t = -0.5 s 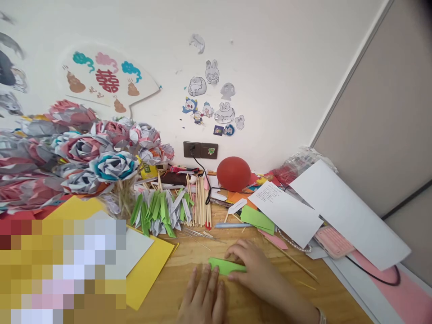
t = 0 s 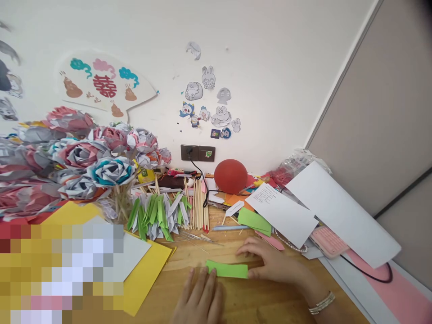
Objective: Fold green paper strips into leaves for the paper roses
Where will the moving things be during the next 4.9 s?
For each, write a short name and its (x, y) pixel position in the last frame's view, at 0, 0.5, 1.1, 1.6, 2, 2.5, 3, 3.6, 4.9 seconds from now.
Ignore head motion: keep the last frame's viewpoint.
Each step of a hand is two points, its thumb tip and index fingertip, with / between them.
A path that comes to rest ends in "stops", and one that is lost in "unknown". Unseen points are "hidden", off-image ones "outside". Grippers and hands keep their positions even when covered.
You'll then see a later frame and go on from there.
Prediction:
green paper strip: (227, 270) (226, 280) (213, 278) (212, 276) (213, 271) (216, 275) (218, 274) (215, 269) (216, 265)
left hand: (228, 316)/(220, 287) (220, 299)/(226, 279) (213, 295)/(221, 260) (214, 296)/(221, 285) (209, 294)/(219, 289) (216, 303)/(222, 310) (208, 299)/(214, 312) (208, 285)/(210, 292) (209, 282)/(211, 288)
right hand: (245, 284)/(236, 258) (239, 282)/(229, 271) (226, 300)/(218, 292) (221, 303)/(216, 300) (223, 297)/(218, 294) (222, 296)/(225, 294) (231, 304)/(228, 294) (220, 289)/(223, 282) (217, 295)/(223, 277)

